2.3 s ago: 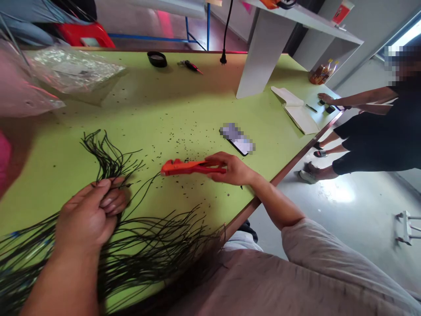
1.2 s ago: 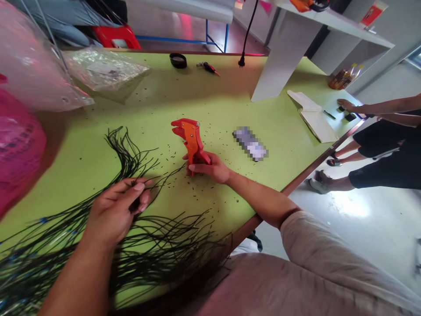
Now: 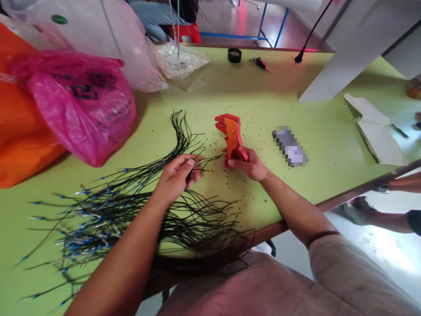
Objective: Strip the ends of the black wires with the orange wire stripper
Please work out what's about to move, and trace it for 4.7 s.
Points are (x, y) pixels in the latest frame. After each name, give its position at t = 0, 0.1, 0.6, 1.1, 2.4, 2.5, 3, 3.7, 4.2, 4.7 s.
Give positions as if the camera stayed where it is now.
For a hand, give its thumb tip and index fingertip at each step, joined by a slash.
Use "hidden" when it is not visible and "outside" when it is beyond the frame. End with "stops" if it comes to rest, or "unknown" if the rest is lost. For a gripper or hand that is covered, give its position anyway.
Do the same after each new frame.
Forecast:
orange wire stripper: (232, 136) (232, 138) (225, 146) (217, 149) (213, 161) (215, 162) (211, 156) (244, 133) stops
single black wire: (199, 163) (201, 163) (202, 162) (192, 164) (179, 162) (183, 162) (183, 159) (212, 210) hidden hidden
left hand: (204, 160)/(201, 162) (205, 162)/(201, 163) (203, 165)/(201, 167) (197, 164)/(194, 161) (188, 163)/(188, 166) (188, 163)/(187, 166) (187, 160)/(183, 159) (227, 213)/(225, 198) (239, 247)/(247, 228) (196, 144)/(197, 142)
right hand: (229, 163)/(226, 154) (228, 164)/(227, 157) (226, 172)/(225, 166) (225, 176)/(224, 170) (217, 183)/(219, 186) (216, 183)/(221, 186) (213, 183)/(223, 185) (235, 154)/(230, 149) (233, 149)/(232, 147) (235, 146)/(233, 146)

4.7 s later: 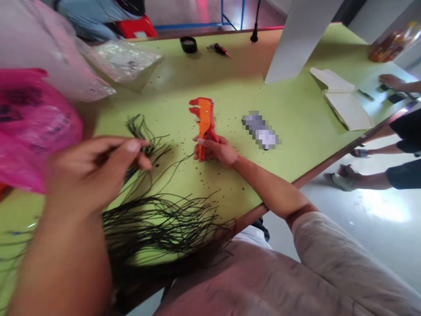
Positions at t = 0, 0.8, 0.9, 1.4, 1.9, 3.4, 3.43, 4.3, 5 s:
orange wire stripper: (205, 123) (211, 117) (209, 118) (188, 136) (192, 134) (179, 158) (179, 158) (174, 155) (180, 153)
single black wire: (146, 162) (172, 155) (172, 157) (158, 161) (181, 169) (135, 165) (134, 165) (131, 163) (139, 160)
left hand: (144, 146)/(148, 144) (180, 159)/(176, 158) (180, 160)/(173, 158) (167, 166)/(159, 163) (186, 170)/(181, 169) (139, 159)/(146, 169) (139, 159)/(146, 169) (134, 157)/(135, 168) (144, 157)/(146, 164)
right hand: (194, 140)/(197, 141) (196, 134)/(197, 137) (194, 138)/(196, 138) (184, 167)/(186, 158) (186, 167)/(187, 159) (183, 184)/(189, 181) (182, 183)/(189, 181) (173, 179)/(195, 179) (189, 184)/(185, 178)

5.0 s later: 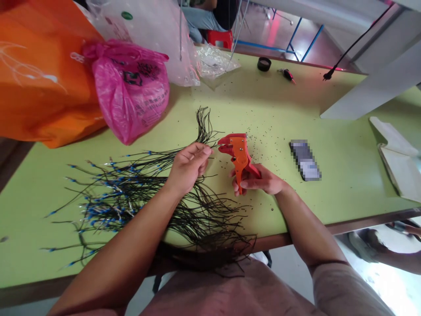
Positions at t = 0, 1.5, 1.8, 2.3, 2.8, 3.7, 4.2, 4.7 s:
orange wire stripper: (239, 156) (234, 158) (238, 156) (258, 150) (275, 138) (248, 147) (264, 139) (254, 145)
single black wire: (209, 150) (206, 154) (210, 149) (222, 157) (237, 214) hidden hidden hidden
left hand: (217, 150)/(209, 155) (211, 157)/(204, 159) (218, 153)/(210, 155) (223, 158)/(222, 160) (248, 213)/(247, 220) (214, 171)/(222, 167) (204, 152)/(201, 150) unknown
right hand: (240, 188)/(232, 179) (227, 179)/(241, 188) (242, 174)/(229, 177) (266, 179)/(242, 172) (272, 161)/(255, 152) (241, 166)/(234, 162) (250, 157)/(245, 150) (239, 165)/(238, 158)

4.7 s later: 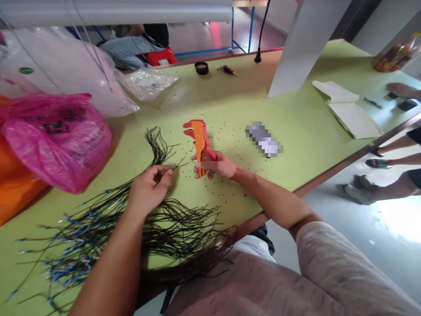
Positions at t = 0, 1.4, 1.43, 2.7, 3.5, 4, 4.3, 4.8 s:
orange wire stripper: (200, 143) (192, 154) (191, 156) (182, 168) (184, 167) (186, 159) (186, 165) (182, 171)
single black wire: hidden (157, 171) (155, 171) (148, 172) (149, 172) (144, 167) (148, 167) (149, 172)
right hand: (190, 167)/(193, 161) (192, 182)/(190, 174) (192, 184)/(190, 175) (181, 190)/(192, 189) (179, 186)/(199, 187) (189, 180)/(189, 180) (188, 190)/(187, 186) (183, 189)/(189, 191)

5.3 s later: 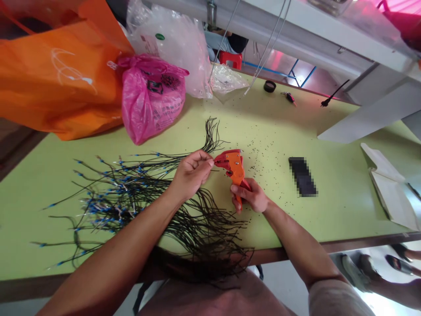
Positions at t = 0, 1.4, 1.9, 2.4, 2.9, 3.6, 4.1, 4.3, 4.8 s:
orange wire stripper: (236, 173) (260, 158) (257, 157) (256, 165) (243, 179) stops
bundle of black wires with blue tips: (174, 211) (174, 211) (174, 211) (174, 211) (174, 211) (163, 198) (171, 176) (171, 180) (183, 180)
single black wire: (212, 162) (202, 172) hidden hidden hidden hidden hidden hidden hidden
left hand: (220, 163)/(209, 165) (200, 165)/(198, 166) (193, 160)/(191, 150) (87, 229)/(87, 228) (127, 247)/(138, 224) (151, 228)/(153, 199) (179, 187)/(163, 160) (166, 200)/(166, 180) (79, 219)/(102, 202)
right hand: (230, 187)/(236, 198) (249, 168)/(241, 167) (246, 171)/(246, 168) (256, 175)/(266, 161) (242, 191)/(248, 171) (185, 207)/(181, 184) (184, 201)/(187, 168) (186, 201)/(187, 170) (208, 187)/(200, 176)

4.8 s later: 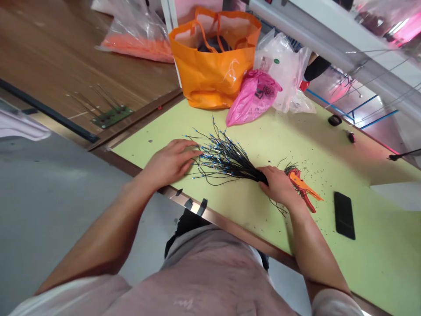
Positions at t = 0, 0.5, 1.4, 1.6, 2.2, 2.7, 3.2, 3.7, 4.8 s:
bundle of black wires with blue tips: (243, 167) (245, 170) (246, 170) (254, 174) stops
single black wire with blue tip: (201, 149) (198, 150) (193, 154) (195, 152) (177, 163) (209, 185) (221, 183) (212, 187) (227, 202)
left hand: (192, 159)/(201, 156) (188, 153)/(191, 147) (175, 136)/(172, 134) (184, 136)/(180, 134) (142, 154)/(142, 146) (196, 191)/(202, 187) (214, 185)/(212, 185) (197, 183)/(199, 181) (231, 180)/(239, 178)
right hand: (261, 181)/(256, 170) (265, 184)/(258, 172) (252, 168)/(249, 160) (211, 164)/(208, 150) (224, 170)/(211, 165) (220, 168)/(213, 164) (228, 186)/(230, 185) (234, 183)/(230, 184) (246, 194)/(239, 192)

